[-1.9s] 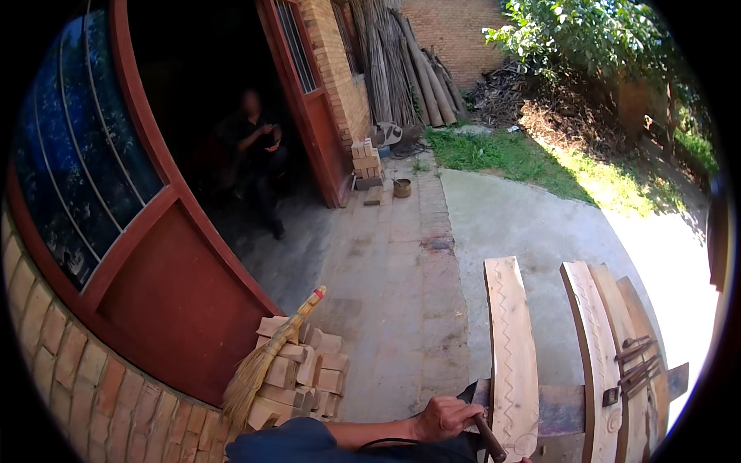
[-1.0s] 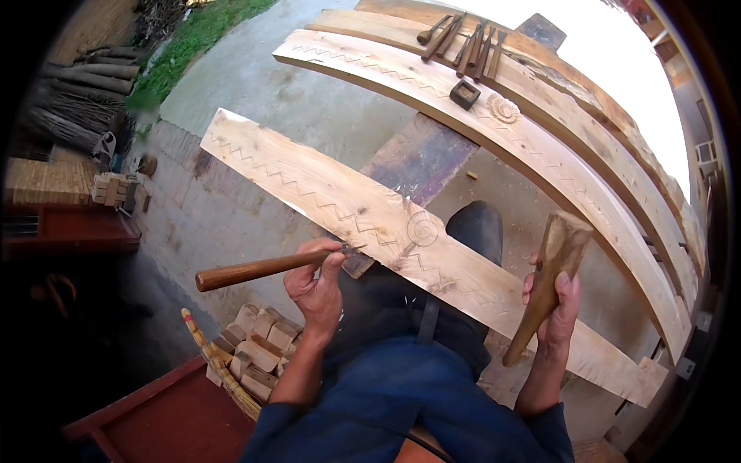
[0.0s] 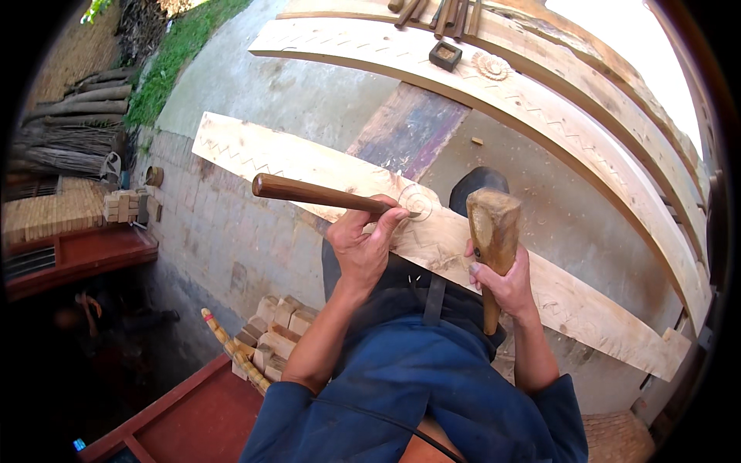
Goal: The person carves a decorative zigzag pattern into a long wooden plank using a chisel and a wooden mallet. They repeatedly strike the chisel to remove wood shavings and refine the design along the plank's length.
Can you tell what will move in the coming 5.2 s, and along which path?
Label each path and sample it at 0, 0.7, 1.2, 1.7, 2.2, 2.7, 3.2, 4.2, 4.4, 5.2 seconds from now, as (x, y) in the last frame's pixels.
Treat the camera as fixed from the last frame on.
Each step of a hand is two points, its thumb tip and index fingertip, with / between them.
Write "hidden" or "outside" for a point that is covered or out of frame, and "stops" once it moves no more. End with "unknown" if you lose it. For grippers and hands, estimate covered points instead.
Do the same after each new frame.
dark-handled chisel: (336, 198) (384, 182) (430, 204) (437, 201) (464, 215) (455, 239) (458, 229) (488, 253) (480, 247) (449, 206)
wooden mallet: (492, 249) (489, 247) (591, 226) (456, 176) hidden (647, 234) (702, 235) (670, 234) (666, 235) hidden
left hand: (400, 208)/(394, 205) (427, 215)/(414, 208) (434, 218)/(419, 211) (453, 209)/(450, 185) (495, 206)/(481, 213) (485, 205)/(453, 239) (496, 201)/(463, 233) (528, 228)/(490, 252) (524, 225)/(485, 248) (480, 181)/(446, 213)
right hand: (471, 265)/(475, 246) (468, 267)/(473, 247) (531, 232)/(598, 128) (532, 201)/(452, 116) unknown

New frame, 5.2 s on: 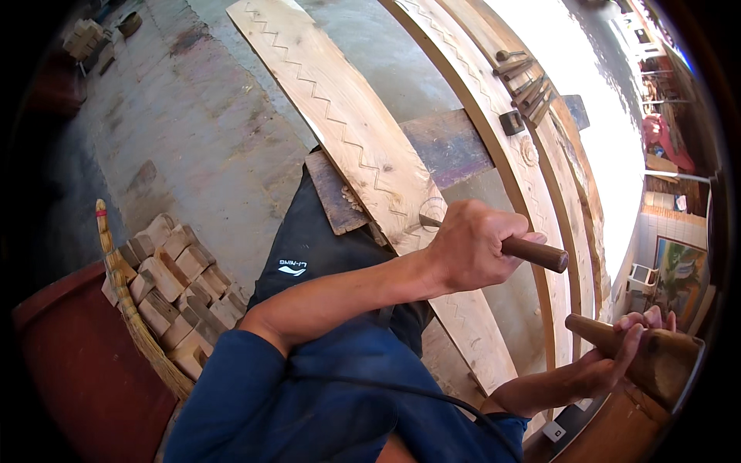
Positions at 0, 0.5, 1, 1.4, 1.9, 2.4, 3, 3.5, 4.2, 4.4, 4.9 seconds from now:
dark-handled chisel: (504, 243) (497, 249) (497, 238) (498, 226) (501, 228) (498, 236) (390, 175) (500, 244) (535, 151) stops
wooden mallet: (643, 353) (628, 311) (609, 292) (616, 289) (666, 329) (615, 265) (495, 280) (450, 297) stops
left hand: (537, 241)/(500, 246) (539, 240)/(495, 251) (537, 219)/(495, 237) (538, 210)/(500, 229) (539, 211)/(504, 227) (531, 219)/(493, 236) (393, 127)/(377, 174) (507, 258)/(500, 197) (521, 152)/(526, 153) (516, 145)/(532, 156) (493, 109)/(515, 111)
right hand: (632, 326)/(663, 318) (592, 284)/(621, 276) (579, 281)/(602, 273) (585, 278)/(604, 270) (650, 296)/(682, 297) (596, 275)/(625, 258) (473, 298)/(502, 288) (423, 302)/(470, 284) stops

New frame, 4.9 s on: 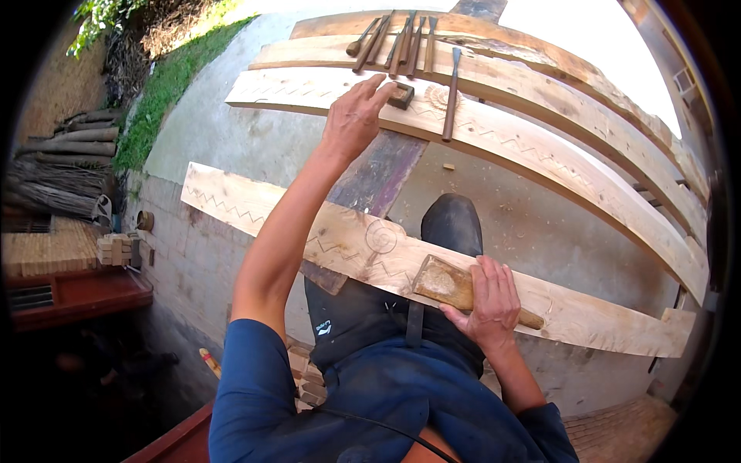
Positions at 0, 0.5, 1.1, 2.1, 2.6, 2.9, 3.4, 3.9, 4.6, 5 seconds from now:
long brown-handled gouge chisel: (369, 44) (369, 44) (369, 44) (369, 44) (366, 45) (338, 34) (337, 75) (378, 45) (256, 101) (285, 239)
wooden mallet: (463, 289) (463, 289) (464, 290) (463, 290) (463, 291) (464, 290) (463, 290) (463, 291) (469, 284) (474, 278)
left hand: (376, 103)/(390, 85) (337, 140)/(337, 124) (406, 82)/(402, 74) (383, 60)/(380, 62) (354, 67)/(350, 69) (318, 60)/(316, 61) (305, 62)/(303, 65) (376, 13)/(368, 18) (277, 104)/(281, 105) (285, 211)/(316, 243)
right hand: (443, 305)/(477, 266) (442, 304)/(478, 269) (437, 304)/(476, 269) (437, 306)/(473, 269) (438, 305)/(474, 271) (438, 305)/(474, 270) (442, 304)/(474, 268) (441, 304)/(474, 268) (458, 301)/(485, 266) (447, 304)/(465, 275)

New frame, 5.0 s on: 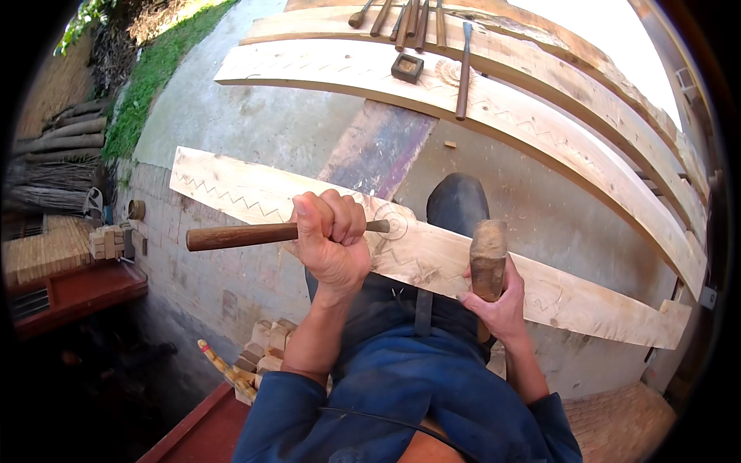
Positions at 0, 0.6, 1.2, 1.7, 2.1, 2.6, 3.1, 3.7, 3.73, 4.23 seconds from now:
long brown-handled gouge chisel: (287, 231) (322, 233) (328, 234) (340, 255) (371, 248) (449, 219) (471, 217) (469, 231) (465, 232) (456, 233)
wooden mallet: (487, 266) (479, 265) (477, 264) (478, 264) (529, 253) (607, 192) (630, 198) (644, 204) (645, 203) (636, 226)
left hand: (287, 199)/(322, 232) (317, 201)/(352, 231) (325, 202)/(357, 231) (349, 218)/(371, 243) (404, 192)/(402, 227) (472, 179)/(451, 209) (515, 187)/(492, 211) (514, 202)/(488, 223) (512, 202)/(484, 225) (504, 195)/(476, 225)
right hand: (461, 294)/(478, 263) (456, 295)/(477, 260) (456, 294)/(476, 257) (459, 294)/(475, 257) (515, 300)/(505, 225) (604, 197)/(641, 117) (602, 204)/(626, 163) (610, 218)/(636, 180) (610, 218)/(637, 180) (648, 237)/(692, 189)

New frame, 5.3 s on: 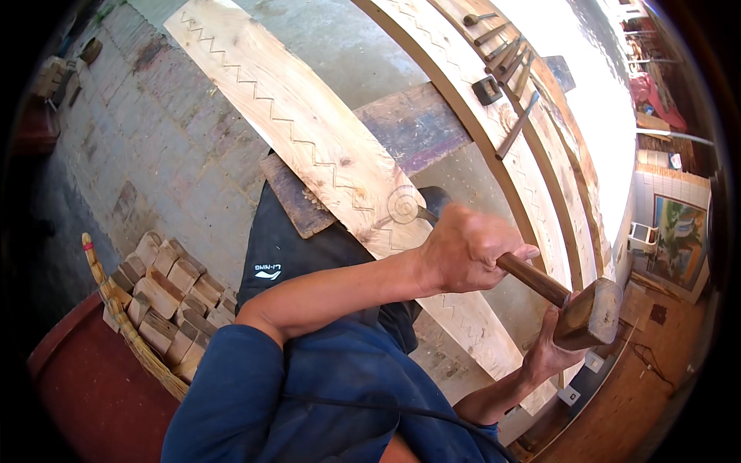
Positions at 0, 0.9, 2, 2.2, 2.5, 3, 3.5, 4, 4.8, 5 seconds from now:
long brown-handled gouge chisel: (506, 260) (504, 247) (495, 212) (427, 199) (345, 128) (339, 141) (346, 147) (419, 125) (438, 133) (448, 138)
wooden mallet: (585, 317) (593, 305) (614, 308) (480, 285) (432, 290) (419, 298) (459, 324) (459, 283) (448, 272) (449, 271)
long plank with zigzag and spiral outline: (393, 214) (393, 214) (393, 214) (393, 214) (387, 212) (368, 204) (370, 208) (397, 221) stops
left hand: (532, 248)/(491, 253) (531, 241)/(487, 247) (521, 209)/(487, 218) (476, 164)/(430, 188) (360, 119)/(337, 138) (347, 137)/(331, 148) (357, 138)/(338, 152) (442, 106)/(423, 154) (471, 120)/(422, 160) (485, 136)/(432, 164)
right hand: (555, 304)/(581, 297) (566, 293)/(589, 289) (575, 292)/(608, 280) (460, 303)/(504, 282) (419, 297)/(453, 275) (409, 317)/(445, 290) (454, 340)/(486, 326) (437, 303)/(449, 283) (428, 287)/(434, 282) (429, 288)/(435, 281)

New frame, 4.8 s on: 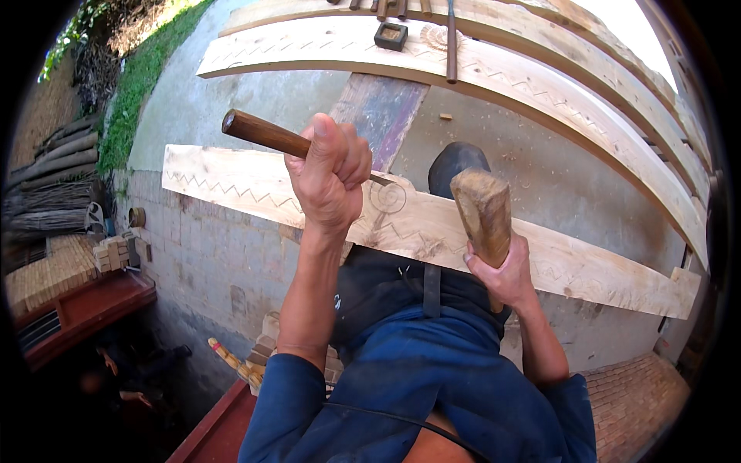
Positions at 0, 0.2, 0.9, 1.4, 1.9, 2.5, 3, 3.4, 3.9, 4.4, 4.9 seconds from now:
long brown-handled gouge chisel: (307, 148) (315, 144) (374, 133) (396, 141) (397, 143) (377, 145) (403, 146) (279, 160) (303, 156) (310, 151) (325, 146)
wooden mallet: (485, 226) (485, 225) (493, 221) (677, 107) (481, 72) (546, 107) (494, 88) (586, 179) (545, 189) (540, 187) (519, 138)
left hand: (311, 118)/(327, 169) (334, 114)/(337, 165) (422, 124)/(393, 166) (445, 134)/(401, 173) (441, 139)/(402, 175) (418, 132)/(395, 175) (443, 142)/(410, 177) (277, 121)/(300, 174) (308, 115)/(324, 169) (322, 110)/(331, 164) (352, 113)/(354, 160)
right hand: (471, 253)/(476, 244) (471, 253)/(476, 243) (477, 249)/(480, 237) (615, 59)/(611, 2) (538, 76)/(525, 14) (523, 152)/(548, 104) (552, 111)/(555, 44) (547, 190)/(551, 169) (516, 203)/(525, 190) (511, 203)/(519, 189) (503, 173)/(519, 119)

